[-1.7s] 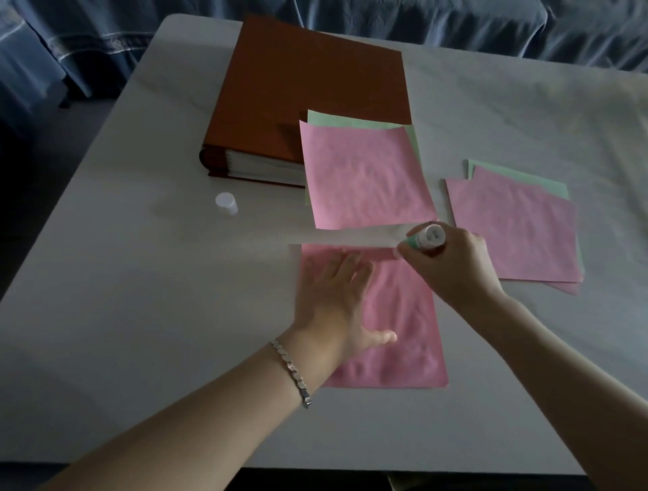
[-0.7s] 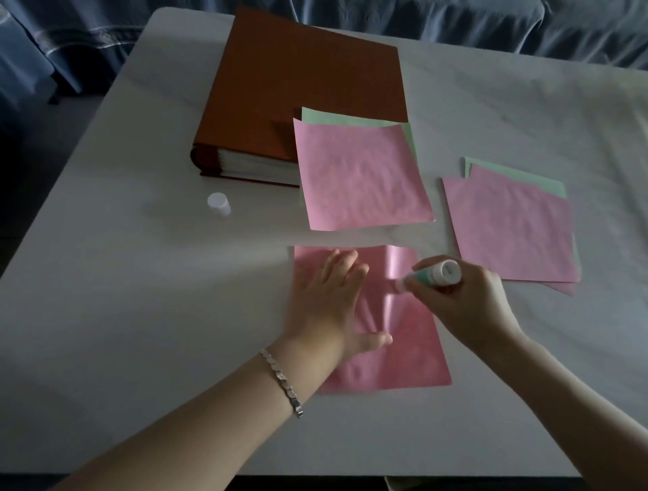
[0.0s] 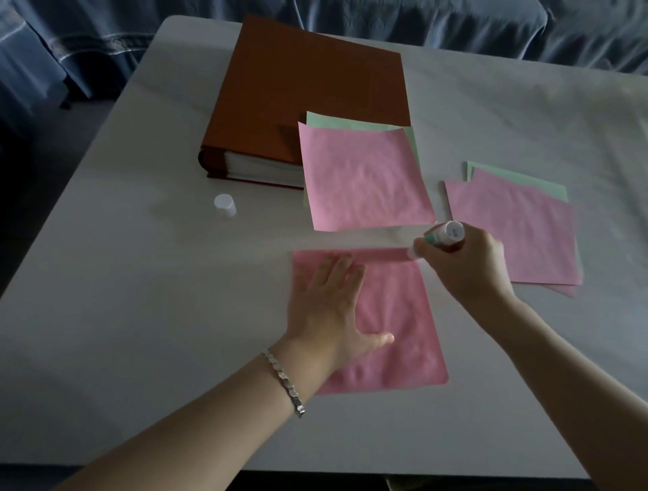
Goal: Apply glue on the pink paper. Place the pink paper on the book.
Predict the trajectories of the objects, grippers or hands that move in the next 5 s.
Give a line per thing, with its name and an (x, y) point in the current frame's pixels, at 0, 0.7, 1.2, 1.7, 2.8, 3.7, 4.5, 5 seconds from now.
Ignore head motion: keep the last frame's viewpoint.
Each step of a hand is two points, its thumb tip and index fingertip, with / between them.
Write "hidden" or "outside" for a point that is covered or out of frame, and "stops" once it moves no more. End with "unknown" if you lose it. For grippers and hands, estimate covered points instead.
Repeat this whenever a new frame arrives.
green and white glue stick: (438, 238) (453, 280) (450, 307) (468, 332) (460, 226) (447, 228) (485, 241) (483, 246)
pink paper sheet: (367, 318) (367, 318) (367, 318) (367, 318) (302, 299) (220, 136) (220, 145) (220, 145)
pink paper sheet: (364, 178) (364, 178) (364, 178) (364, 178) (364, 178) (364, 178) (352, 196) (367, 98)
light green paper sheet: (354, 123) (354, 123) (354, 123) (354, 123) (354, 123) (354, 123) (332, 109) (372, 149)
left hand: (395, 326)/(364, 251) (393, 326)/(363, 253) (394, 328)/(363, 253) (397, 325)/(364, 252) (248, 227)/(257, 229) (235, 168)/(218, 135) (278, 222)/(283, 221) (313, 158)/(311, 155)
right hand: (417, 239)/(426, 244) (424, 285)/(432, 283) (423, 310)/(429, 310) (439, 339)/(447, 342) (433, 220)/(436, 220) (417, 226)/(420, 222) (457, 237)/(457, 230) (445, 240)/(457, 236)

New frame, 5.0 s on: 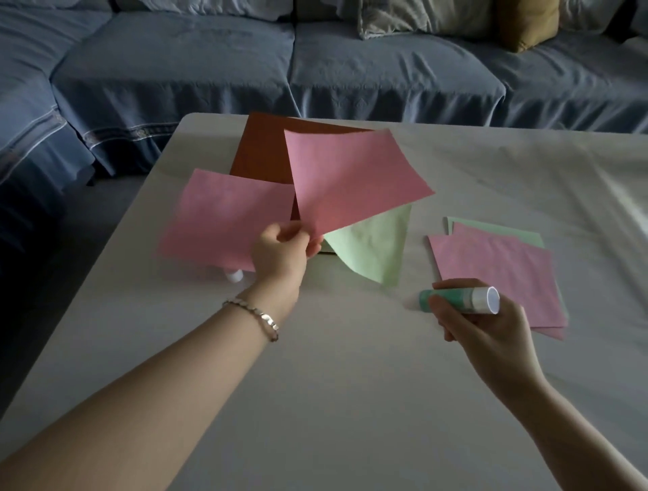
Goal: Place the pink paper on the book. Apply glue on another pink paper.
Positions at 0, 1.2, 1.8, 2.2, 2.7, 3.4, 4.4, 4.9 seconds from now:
green and white glue stick: (456, 301) (442, 335) (405, 325) (375, 314) (371, 289) (357, 300) (343, 295) (371, 307)
pink paper sheet: (350, 177) (379, 365) (394, 377) (386, 366) stops
left hand: (308, 228)/(306, 227) (325, 344)/(336, 323) (362, 388)/(351, 342) (365, 387)/(340, 332) (365, 389)/(337, 334) (366, 389)/(331, 337) (365, 388)/(326, 343) (362, 382)/(334, 329)
right hand: (423, 297)/(432, 293) (415, 334)/(422, 328) (380, 326)/(385, 320) (355, 323)/(358, 319) (352, 296)/(355, 294) (338, 309)/(342, 305) (325, 303)/(328, 297) (349, 315)/(353, 310)

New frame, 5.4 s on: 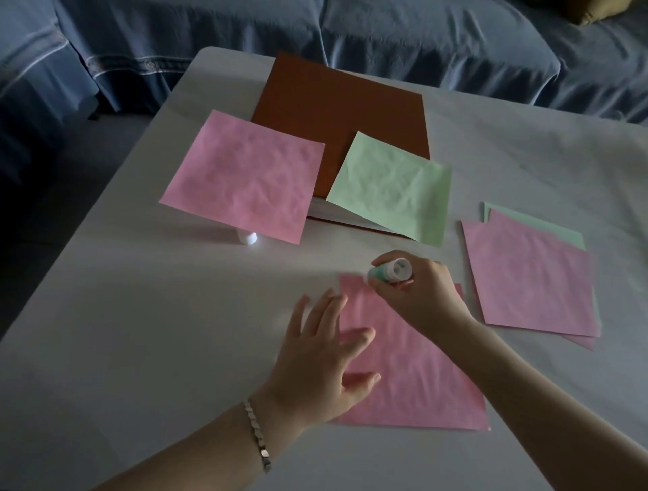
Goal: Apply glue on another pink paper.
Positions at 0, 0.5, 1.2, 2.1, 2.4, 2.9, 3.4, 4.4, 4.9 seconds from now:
green and white glue stick: (389, 272) (411, 313) (426, 314) (428, 283) (471, 287) (483, 301) (432, 297) (446, 276) (460, 300)
pink paper sheet: (407, 354) (407, 354) (407, 354) (407, 354) (403, 344) (394, 338) stops
left hand: (373, 376)/(363, 337) (383, 367)/(377, 332) (380, 360)/(390, 325) (378, 360)/(383, 336) (371, 351)/(371, 334) (392, 370)/(403, 348) (395, 378)/(411, 357) (401, 381)/(416, 360) (399, 382)/(419, 368)
right hand: (372, 275)/(372, 267) (385, 319)/(390, 310) (400, 318)/(403, 309) (404, 287)/(409, 281) (439, 292)/(448, 274) (457, 296)/(462, 300) (412, 307)/(419, 303) (425, 280)/(432, 273) (435, 306)/(446, 306)

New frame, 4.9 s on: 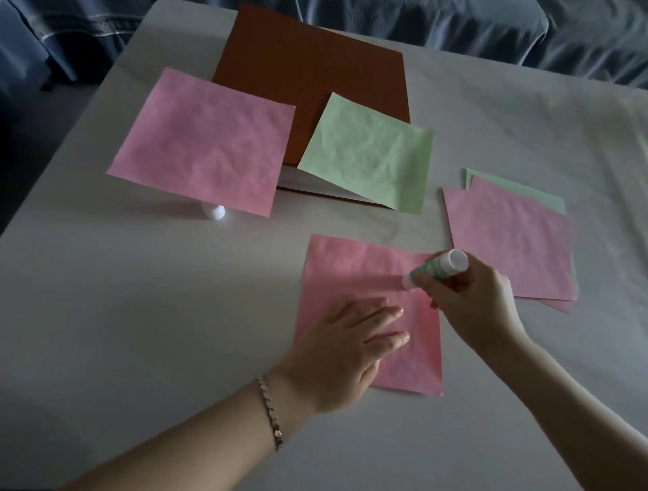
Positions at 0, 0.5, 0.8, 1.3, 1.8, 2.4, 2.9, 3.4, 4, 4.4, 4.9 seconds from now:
green and white glue stick: (437, 268) (452, 287) (445, 257) (454, 282) (468, 298) (450, 288) (457, 296) (431, 271) (477, 300) (463, 309) (421, 317)
pink paper sheet: (370, 309) (370, 309) (370, 309) (370, 309) (368, 296) (365, 294) (367, 294) (364, 290) (372, 298) (380, 289) (355, 309)
left hand: (377, 353)/(398, 338) (377, 354)/(397, 339) (375, 351)/(396, 336) (375, 352)/(395, 337) (363, 339)/(388, 326) (377, 360)/(397, 338) (379, 336)/(362, 291) (390, 352)/(343, 292) (365, 320)/(362, 265) (378, 333)/(374, 261) (343, 351)/(329, 295)
right hand: (413, 276)/(423, 275) (423, 294)/(433, 295) (423, 260)/(434, 265) (430, 283)/(441, 293) (435, 303)/(453, 312) (425, 293)/(440, 297) (426, 297)/(439, 296) (406, 276)/(423, 282) (445, 291)/(447, 289) (424, 309)/(442, 313) (387, 323)/(395, 312)

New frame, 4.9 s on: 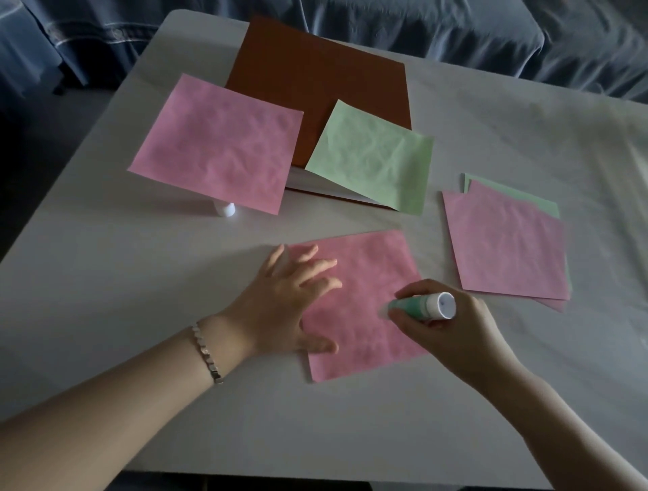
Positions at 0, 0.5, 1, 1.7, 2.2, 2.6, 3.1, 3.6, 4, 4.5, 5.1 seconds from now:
green and white glue stick: (421, 308) (382, 291) (386, 317) (397, 274) (399, 292) (440, 287) (418, 265) (410, 277) (402, 262) (444, 255) (450, 255)
pink paper sheet: (358, 302) (366, 298) (366, 298) (366, 298) (365, 288) (368, 287) (376, 300) stops
left hand: (347, 341)/(334, 290) (344, 347)/(355, 253) (345, 349)/(358, 256) (343, 346)/(358, 255) (341, 344)/(354, 256) (356, 314)/(359, 257) (348, 312)/(344, 269) (350, 332)/(349, 249) (347, 332)/(342, 244) (348, 334)/(341, 244) (346, 332)/(341, 238)
right hand: (389, 314)/(397, 304) (353, 303)/(366, 300) (359, 327)/(366, 324) (373, 284)/(379, 282) (374, 305)/(381, 302) (402, 303)/(414, 295) (384, 271)/(398, 277) (384, 276)/(400, 285) (377, 262)/(390, 267) (414, 257)/(424, 265) (424, 254)/(435, 265)

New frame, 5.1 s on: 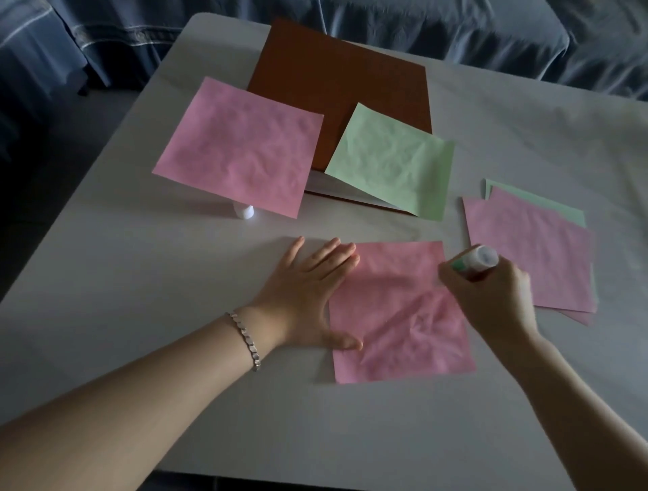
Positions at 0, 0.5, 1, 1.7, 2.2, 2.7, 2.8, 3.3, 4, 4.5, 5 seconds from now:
green and white glue stick: (471, 263) (408, 259) (386, 248) (414, 232) (396, 235) (428, 224) (395, 230) (468, 234) (381, 264) (391, 231) (366, 249)
left hand: (364, 339)/(359, 244) (365, 338)/(356, 239) (366, 340)/(352, 237) (364, 342)/(352, 239) (364, 340)/(351, 239) (363, 343)/(352, 237) (366, 342)/(351, 238) (368, 339)/(351, 238) (367, 327)/(329, 266) stops
right hand: (444, 262)/(455, 273) (385, 260)/(398, 266) (363, 253)/(373, 256) (397, 244)/(404, 233) (377, 237)/(388, 237) (409, 225)/(426, 239) (377, 229)/(390, 241) (447, 232)/(459, 243) (363, 270)/(370, 273) (368, 231)/(373, 230) (347, 257)/(352, 252)

